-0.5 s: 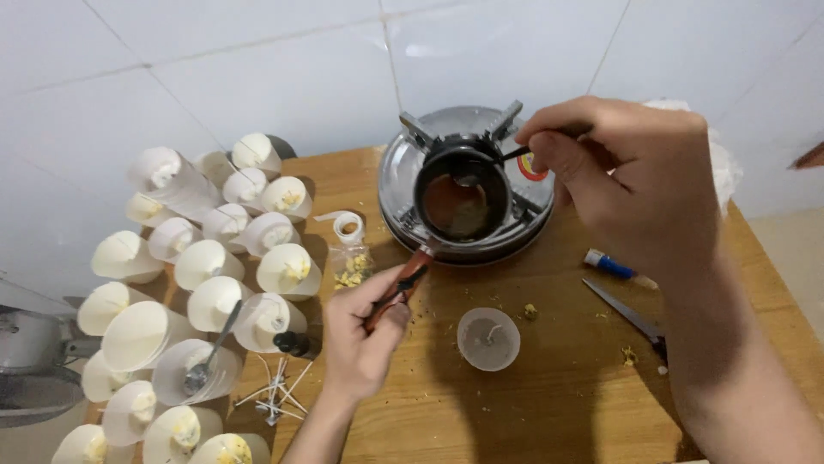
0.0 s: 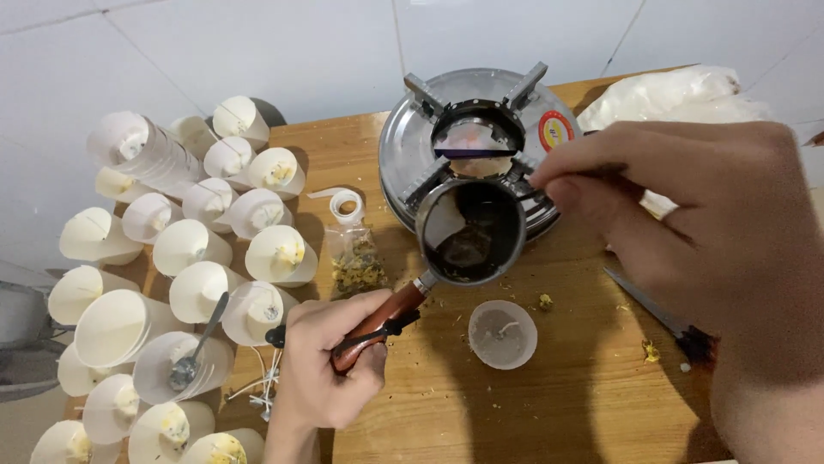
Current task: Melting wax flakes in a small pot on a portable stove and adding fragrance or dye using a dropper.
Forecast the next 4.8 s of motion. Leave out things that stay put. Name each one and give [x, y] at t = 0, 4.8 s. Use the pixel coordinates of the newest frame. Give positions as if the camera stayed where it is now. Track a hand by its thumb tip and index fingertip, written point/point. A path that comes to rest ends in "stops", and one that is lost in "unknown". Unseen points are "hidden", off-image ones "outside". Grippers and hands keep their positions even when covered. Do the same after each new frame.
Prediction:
small steel pot with wooden handle: [469, 235] [504, 302]
left hand: [370, 353]/[396, 326] [395, 407]/[410, 363]

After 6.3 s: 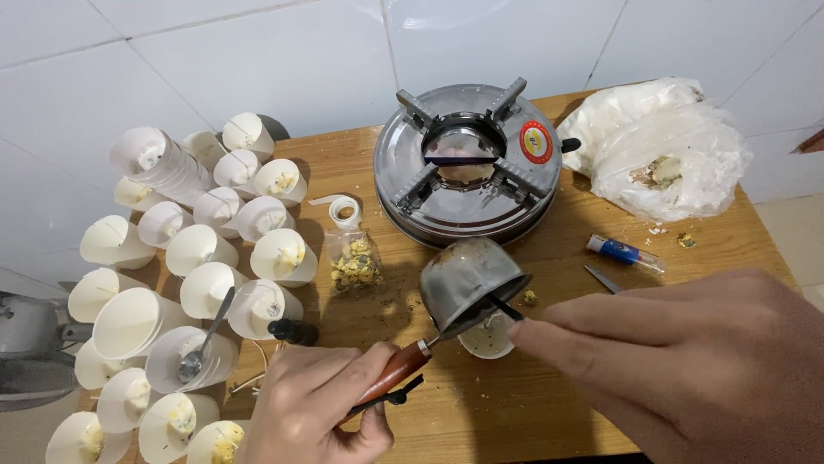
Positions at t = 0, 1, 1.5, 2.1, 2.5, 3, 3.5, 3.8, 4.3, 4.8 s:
dark metal stirring spoon: [510, 312] [514, 330] [517, 337] [515, 338] [500, 313] [505, 332] [519, 327] [507, 339] [519, 342] [527, 338]
left hand: [371, 391]/[388, 353] [369, 393]/[386, 350] [365, 395]/[387, 349] [367, 392]/[385, 350] [368, 392]/[393, 348] [371, 385]/[393, 344] [382, 381]/[400, 343] [383, 381]/[400, 343] [391, 381]/[402, 343] [399, 380]/[411, 340]
right hand: [584, 358]/[520, 335] [583, 380]/[533, 360] [583, 386]/[534, 367] [580, 382]/[530, 365] [578, 347]/[510, 340] [576, 384]/[521, 366] [588, 366]/[533, 354] [573, 407]/[526, 368] [583, 389]/[541, 369] [577, 411]/[543, 371]

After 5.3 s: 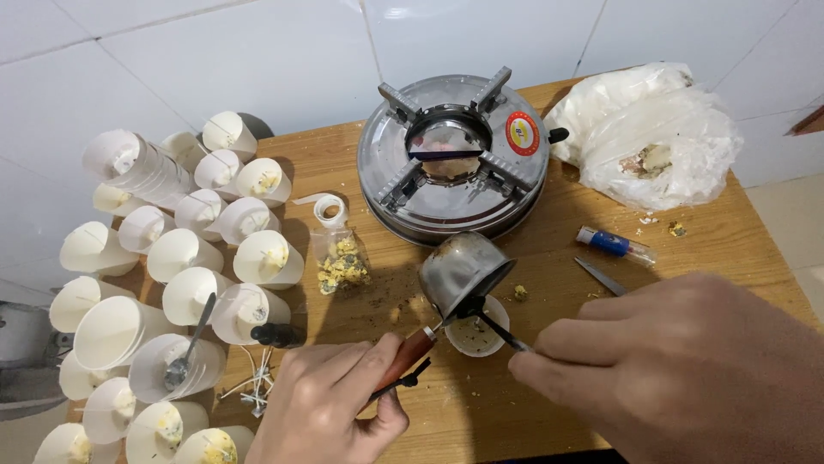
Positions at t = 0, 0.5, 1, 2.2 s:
small steel pot with wooden handle: [462, 276] [462, 276] [463, 276] [388, 360]
dark metal stirring spoon: [507, 335] [508, 337] [503, 343] [344, 333]
left hand: [378, 385]/[396, 346] [382, 384]/[394, 345] [382, 384]/[393, 345] [386, 443]/[409, 440]
right hand: [572, 384]/[524, 369] [561, 392]/[531, 367] [577, 395]/[522, 375] [426, 269]/[410, 229]

